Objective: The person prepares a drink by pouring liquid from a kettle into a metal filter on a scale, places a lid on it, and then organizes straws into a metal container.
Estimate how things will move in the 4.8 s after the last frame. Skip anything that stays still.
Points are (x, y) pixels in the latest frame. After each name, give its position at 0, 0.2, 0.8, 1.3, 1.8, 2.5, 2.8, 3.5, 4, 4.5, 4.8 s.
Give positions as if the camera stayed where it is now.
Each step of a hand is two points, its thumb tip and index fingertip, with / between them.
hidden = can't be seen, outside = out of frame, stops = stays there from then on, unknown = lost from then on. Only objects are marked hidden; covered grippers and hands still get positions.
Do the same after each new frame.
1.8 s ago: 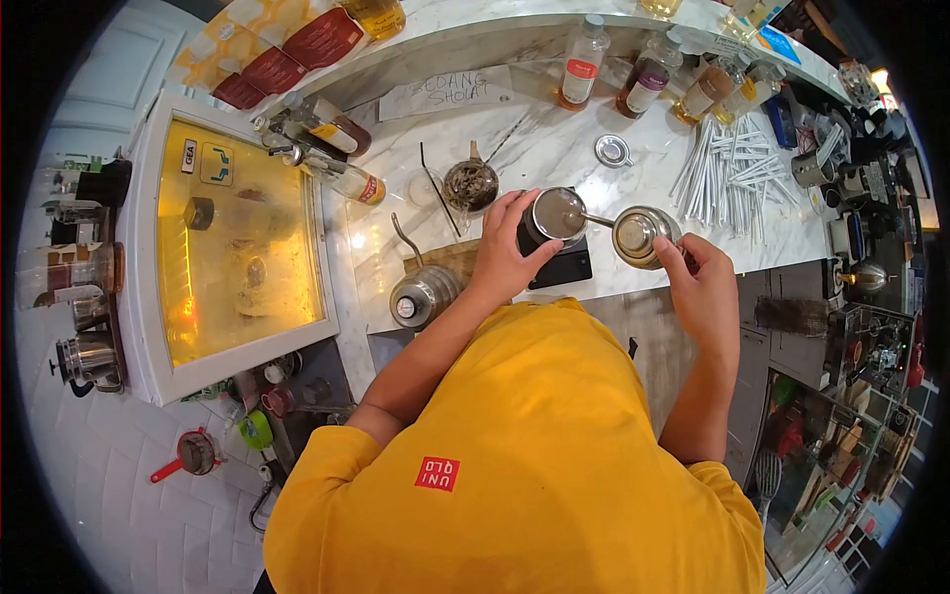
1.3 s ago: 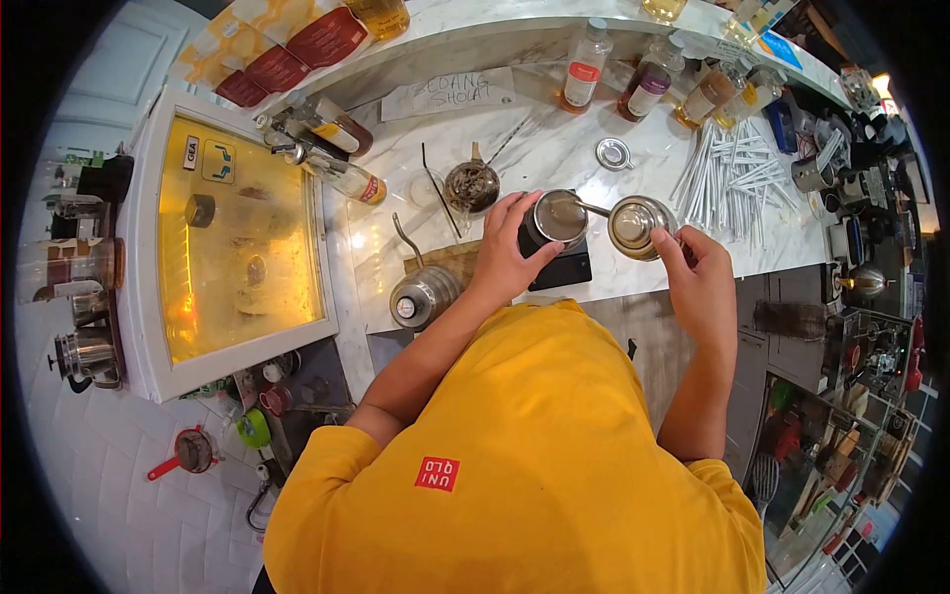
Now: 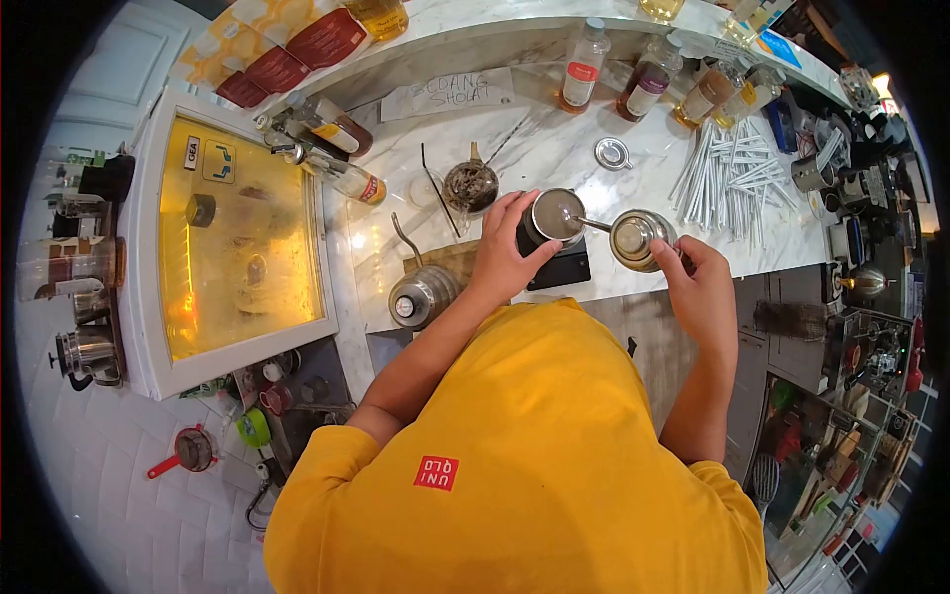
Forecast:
small steel gooseneck kettle: (640, 241) (636, 239) (638, 230) (635, 240) (634, 268) (619, 297) (625, 303) (643, 275) (636, 257) stops
right hand: (655, 244)/(669, 271) (648, 244)/(663, 268) (657, 233)/(667, 265) (663, 240)/(662, 272) (667, 274)/(649, 293) (657, 301)/(636, 316) (658, 299)/(640, 320) (658, 269)/(651, 292) (649, 256)/(637, 273) (664, 233)/(671, 233) (617, 169)/(631, 149)

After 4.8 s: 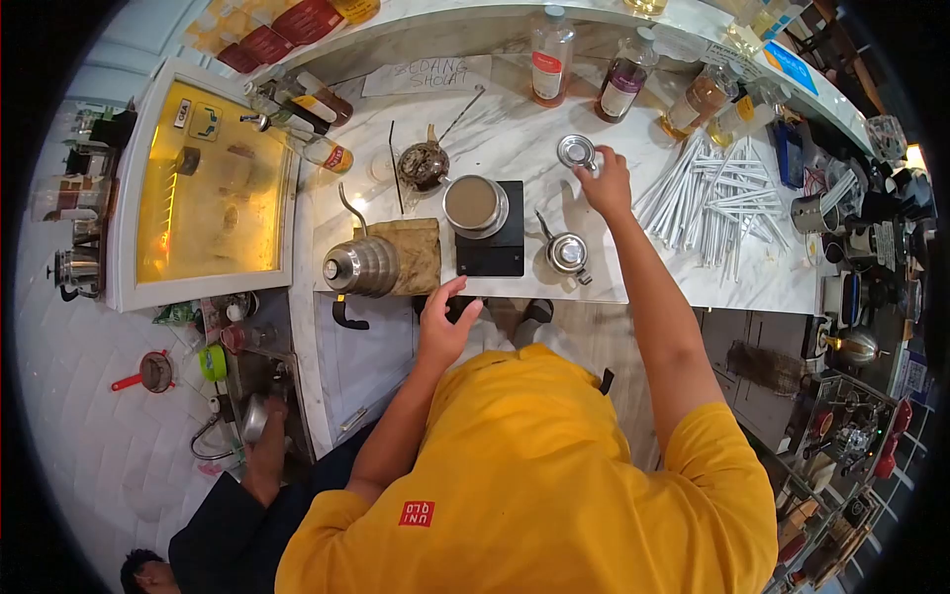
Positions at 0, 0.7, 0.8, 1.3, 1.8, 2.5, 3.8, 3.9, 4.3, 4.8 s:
small steel gooseneck kettle: (566, 252) (566, 252) (566, 252) (566, 252) (566, 252) (560, 248) (418, 258) (413, 251) (406, 248) (403, 254)
round metal filter lid: (574, 150) (568, 151) (539, 159) (473, 195) stops
left hand: (479, 305)/(463, 280) (441, 291)/(431, 265) (439, 284)/(427, 257) (422, 280)/(419, 248) (413, 285)/(411, 252) (424, 296)/(422, 264) (340, 287)/(329, 262) (335, 287)/(324, 263) (325, 286)/(317, 263) (324, 281)/(314, 261)
right hand: (574, 167)/(597, 149) (543, 162)/(572, 137) (520, 173)/(553, 158) (450, 217)/(478, 195) (446, 218)/(473, 180) (539, 258)/(578, 214) (400, 273)/(421, 233) (394, 265)/(418, 227) (388, 263)/(403, 228) (389, 273)/(397, 240)

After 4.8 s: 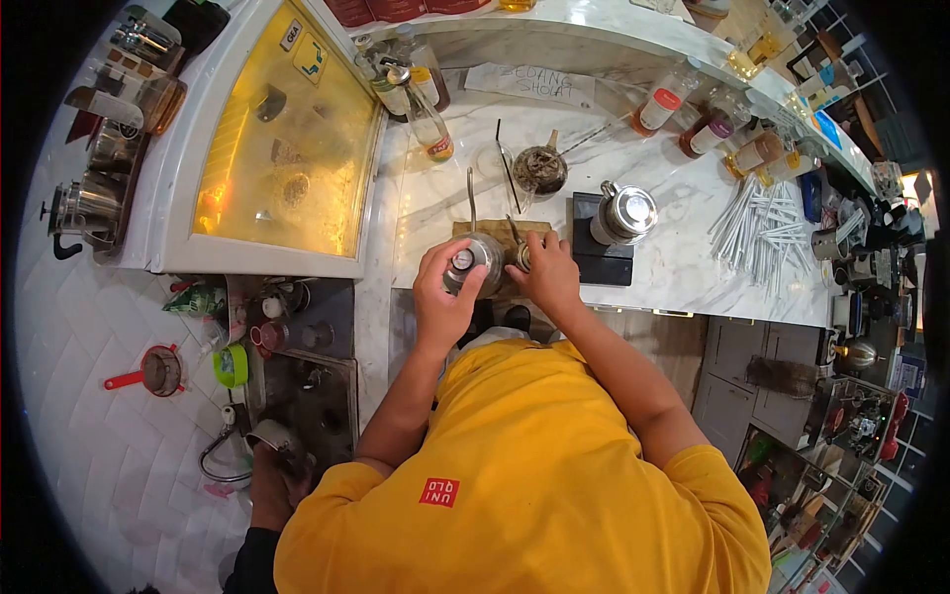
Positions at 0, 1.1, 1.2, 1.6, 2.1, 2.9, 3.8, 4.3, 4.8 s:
white paper-wrapped straw: hidden hidden hidden hidden hidden (798, 280) (878, 238) (867, 239) (855, 240)
white paper-wrapped straw: hidden hidden hidden hidden hidden (801, 253) (830, 218) (862, 214) hidden
left hand: (480, 268)/(467, 244) (595, 289)/(594, 257) (628, 294)/(629, 262) (726, 304)/(732, 276) (744, 297)/(744, 274) (791, 267)/(792, 254) (830, 259)/(823, 256) (856, 235)/(851, 226) (819, 261)/(815, 249)
right hand: (514, 272)/(531, 238) (635, 307)/(651, 291) (662, 305)/(677, 292) (721, 318)/(729, 306) (772, 299)/(774, 296) (805, 297)/(803, 298) (866, 258)/(867, 253) (837, 281)/(837, 277) (846, 258)/(844, 256)

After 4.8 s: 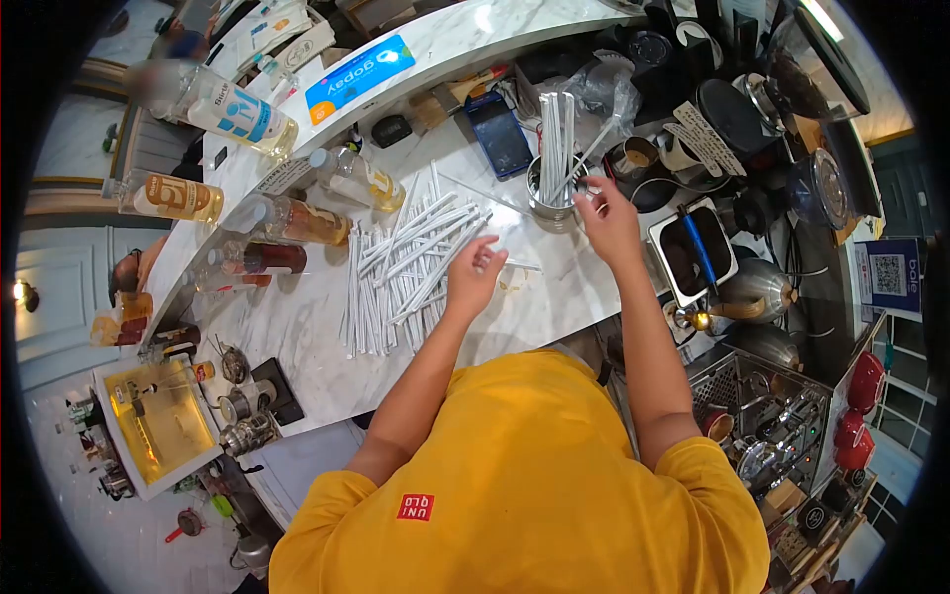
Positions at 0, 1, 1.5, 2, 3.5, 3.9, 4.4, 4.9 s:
white paper-wrapped straw: (594, 146) (581, 186) hidden hidden hidden hidden hidden hidden
white paper-wrapped straw: hidden hidden hidden (434, 278) (467, 171) hidden hidden hidden
white paper-wrapped straw: hidden hidden hidden hidden (482, 312) (482, 312) (477, 303) (425, 317)
white paper-wrapped straw: hidden hidden hidden hidden hidden hidden (483, 256) (506, 280)
left hand: (506, 255)/(497, 239) (552, 187)/(541, 170) (479, 255)/(466, 232) (421, 317)/(419, 308) (472, 242)/(467, 232) (519, 228)/(507, 201) (484, 300)/(472, 306) (420, 318)/(421, 334)
right hand: (575, 201)/(584, 193) (584, 179)/(589, 179) (553, 250)/(559, 241) (478, 301)/(477, 299) (598, 204)/(624, 185) (586, 268)/(595, 258) (505, 272)/(510, 261) (550, 309)/(557, 303)

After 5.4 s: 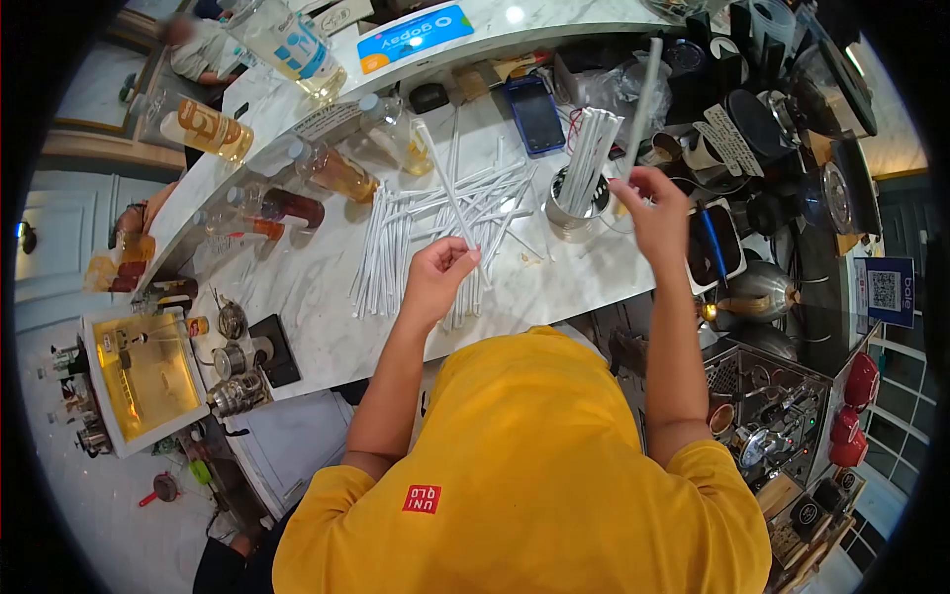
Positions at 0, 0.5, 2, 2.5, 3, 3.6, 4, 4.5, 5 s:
white paper-wrapped straw: (448, 189) (582, 93) hidden hidden hidden hidden hidden hidden hidden
white paper-wrapped straw: (643, 108) (632, 167) hidden hidden hidden hidden hidden hidden hidden
white paper-wrapped straw: hidden hidden (504, 226) (455, 189) (483, 198) (599, 120) (565, 155) (567, 148) hidden
white paper-wrapped straw: hidden hidden (511, 234) (516, 188) (632, 152) (630, 174) (610, 160) (613, 146) hidden
left hand: (476, 252)/(477, 252) (581, 161)/(572, 152) (490, 257)/(482, 254) (453, 264)/(443, 260) (470, 274)/(464, 270) (578, 191)/(552, 149) (533, 223)/(514, 198) (577, 161)/(562, 159) (584, 151)/(566, 134)
right hand: (612, 186)/(621, 176) (614, 218)/(625, 212) (522, 252)/(526, 237) (522, 236)/(530, 218) (641, 140)/(676, 103) (629, 189)/(637, 180) (611, 168)/(629, 164) (609, 161)/(614, 152) (600, 162)/(605, 148)

